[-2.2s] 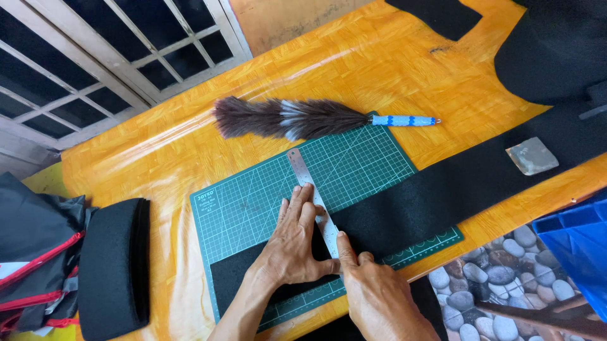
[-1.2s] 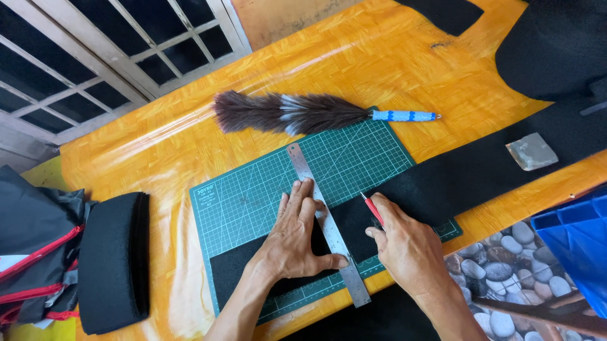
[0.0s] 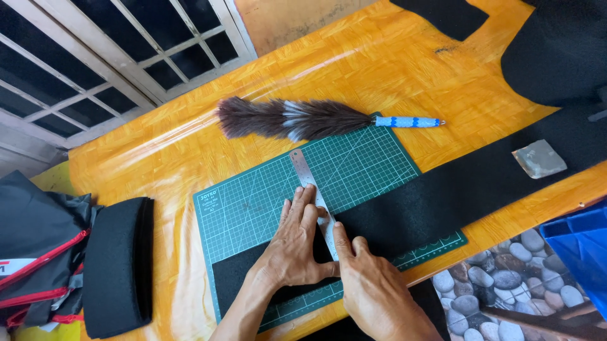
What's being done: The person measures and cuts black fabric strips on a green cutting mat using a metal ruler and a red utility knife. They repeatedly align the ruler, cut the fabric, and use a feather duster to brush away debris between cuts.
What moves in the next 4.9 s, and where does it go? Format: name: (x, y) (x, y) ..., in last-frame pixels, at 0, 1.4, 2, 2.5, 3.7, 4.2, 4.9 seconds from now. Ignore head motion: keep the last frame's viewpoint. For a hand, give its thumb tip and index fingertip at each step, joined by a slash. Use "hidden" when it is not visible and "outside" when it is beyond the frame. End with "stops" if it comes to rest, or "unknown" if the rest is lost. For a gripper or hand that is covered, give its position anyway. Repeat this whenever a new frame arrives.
red utility knife: hidden hidden (374, 238) (388, 220) (319, 238) stops
feather duster with blue handle: (316, 119) (316, 119) (316, 119) (316, 119) (291, 127) (291, 134) (279, 129)
short black fabric rectangle: (267, 270) (268, 267) (270, 270) (270, 270) (261, 279) (264, 276) (247, 285)
long black fabric strip: (469, 186) (469, 186) (469, 186) (481, 183) (457, 186) stops
metal ruler: (328, 227) (331, 228) (330, 231) (329, 233) (291, 239) stops
left hand: (344, 270)/(325, 216) (347, 269)/(325, 216) (349, 275)/(324, 212) (347, 275)/(324, 217) (296, 282)/(275, 242) (272, 316)/(256, 272) (263, 317)/(240, 288)
right hand: (354, 270)/(336, 224) (367, 300)/(347, 247) (375, 259)/(374, 223) (386, 242)/(386, 208) (353, 145)/(352, 119) (350, 128)/(352, 123) (343, 133)/(357, 131)

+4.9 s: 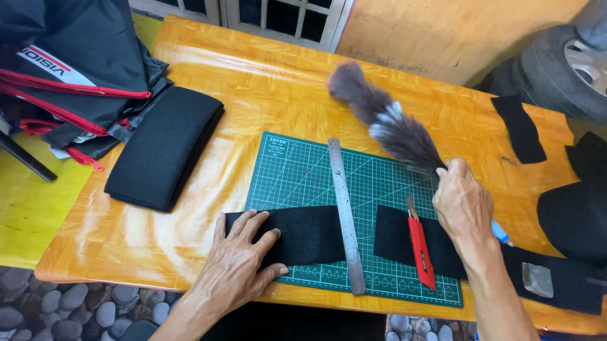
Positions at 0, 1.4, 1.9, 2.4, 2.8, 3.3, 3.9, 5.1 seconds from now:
feather duster with blue handle: (400, 134) (330, 166) (310, 224) (349, 170) (331, 185) (384, 176) (349, 175) (342, 170)
short black fabric rectangle: (285, 236) (277, 203) (280, 193) (276, 200) (273, 204) (283, 201) (260, 189) (255, 190)
left hand: (286, 270)/(277, 234) (283, 251)/(263, 215) (281, 246)/(252, 224) (282, 246)/(252, 223) (283, 246)/(254, 224) (270, 207)/(290, 198) (269, 218)/(238, 198) (260, 238)/(241, 216)
right hand: (440, 170)/(451, 176) (359, 211)/(361, 178) (382, 259)/(348, 230) (395, 233)/(369, 194) (384, 241)/(353, 206) (416, 236)/(410, 196) (398, 239)/(382, 200) (377, 231)/(354, 198)

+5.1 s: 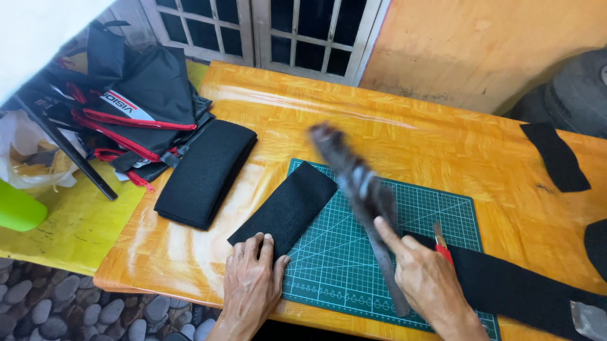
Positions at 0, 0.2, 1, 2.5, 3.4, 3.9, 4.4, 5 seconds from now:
feather duster with blue handle: (365, 193) (349, 215) (379, 182) (407, 170) (400, 170) (396, 198) (342, 243) (340, 214)
short black fabric rectangle: (284, 211) (279, 216) (287, 210) (304, 210) (307, 220) (316, 203) (296, 188) (291, 197)
left hand: (287, 257)/(270, 236) (286, 256)/(268, 234) (287, 257)/(270, 234) (265, 220)/(263, 210) (282, 244)/(268, 239) (304, 217)/(292, 216) (299, 244)/(295, 239) (300, 245)/(295, 244)
right hand: (401, 254)/(377, 220) (409, 252)/(381, 223) (408, 242)/(385, 203) (449, 238)/(443, 200) (437, 236)/(427, 196) (434, 260)/(430, 221) (410, 272)/(376, 242) (412, 266)/(374, 231)

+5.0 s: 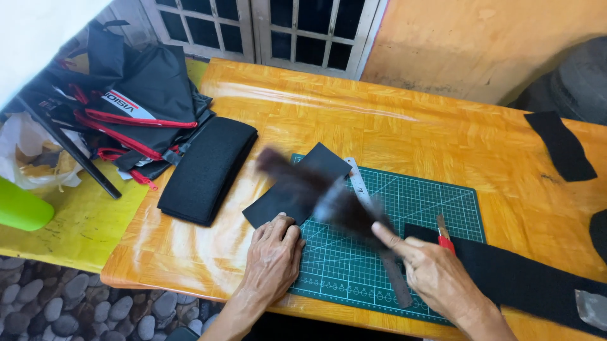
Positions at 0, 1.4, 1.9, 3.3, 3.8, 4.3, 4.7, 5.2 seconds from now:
feather duster with blue handle: (341, 208) (284, 150) (281, 148) (406, 180) (351, 216) (489, 180) (360, 140) (444, 173)
short black fabric rectangle: (292, 191) (287, 205) (289, 204) (300, 200) (295, 207) (304, 202) stops
left hand: (301, 239)/(297, 238) (317, 256)/(303, 236) (317, 256)/(303, 236) (320, 255)/(306, 235) (321, 256)/(310, 232) (316, 244)/(308, 219) (320, 244)/(308, 216) (317, 244)/(306, 214)
right hand: (413, 259)/(376, 225) (300, 200)/(314, 185) (317, 189)/(315, 184) (439, 259)/(420, 214) (421, 260)/(384, 222) (505, 236)/(499, 238) (404, 195)/(383, 159) (482, 217)/(462, 191)

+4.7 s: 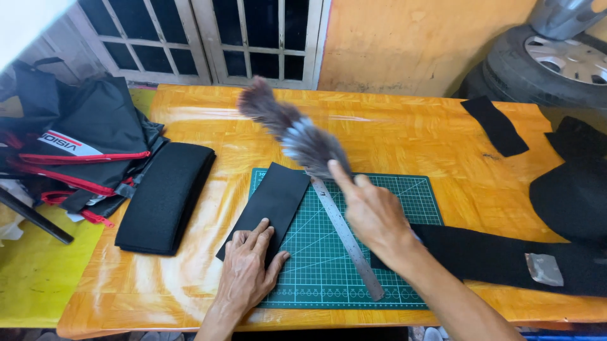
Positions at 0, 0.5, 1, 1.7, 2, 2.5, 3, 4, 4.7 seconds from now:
feather duster with blue handle: (310, 146) (395, 166) (269, 91) (436, 116) (313, 183) (304, 237) (364, 163) (325, 210) (392, 166)
short black fabric rectangle: (267, 214) (267, 211) (269, 212) (270, 201) (261, 225) (270, 222) (267, 226) (258, 214) (265, 210)
left hand: (287, 252)/(272, 227) (285, 253)/(270, 226) (286, 253)/(271, 226) (261, 239)/(264, 219) (237, 237)/(237, 226) (242, 246)/(241, 231) (242, 250)/(241, 233) (282, 247)/(263, 221) (282, 249)/(264, 224)
right hand: (359, 192)/(335, 161) (433, 201)/(414, 180) (311, 140)/(292, 108) (460, 169)/(455, 135) (389, 233)/(354, 205) (376, 260)/(335, 234) (396, 226)/(378, 186) (398, 251)/(362, 216) (425, 211)/(410, 178)

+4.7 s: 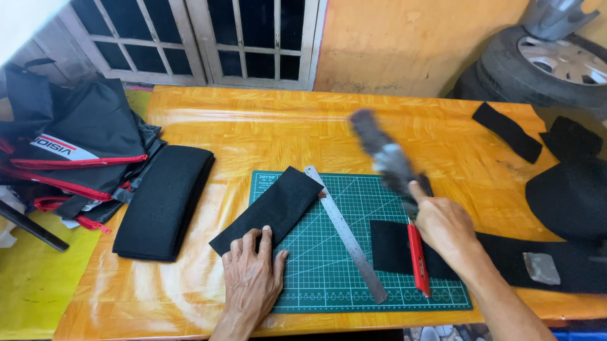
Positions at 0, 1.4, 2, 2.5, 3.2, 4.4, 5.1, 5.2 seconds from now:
feather duster with blue handle: (396, 170) (320, 209) (379, 164) (327, 169) (307, 167) (307, 167) (312, 168) (316, 170)
short black fabric rectangle: (268, 213) (267, 217) (278, 218) (266, 222) (248, 264) (159, 199) (164, 196) (164, 196)
left hand: (286, 252)/(267, 227) (289, 254)/(271, 226) (280, 238)/(275, 234) (276, 238)/(246, 206) (244, 253)/(237, 254) (134, 232)/(119, 228) (122, 233)/(73, 233) (147, 233)/(98, 227)
right hand: (428, 216)/(414, 183) (393, 249)/(352, 213) (420, 215)/(410, 180) (360, 217)/(350, 189) (270, 199)/(260, 206) (178, 146)/(177, 135) (329, 213)/(345, 208) (331, 228)/(345, 220)

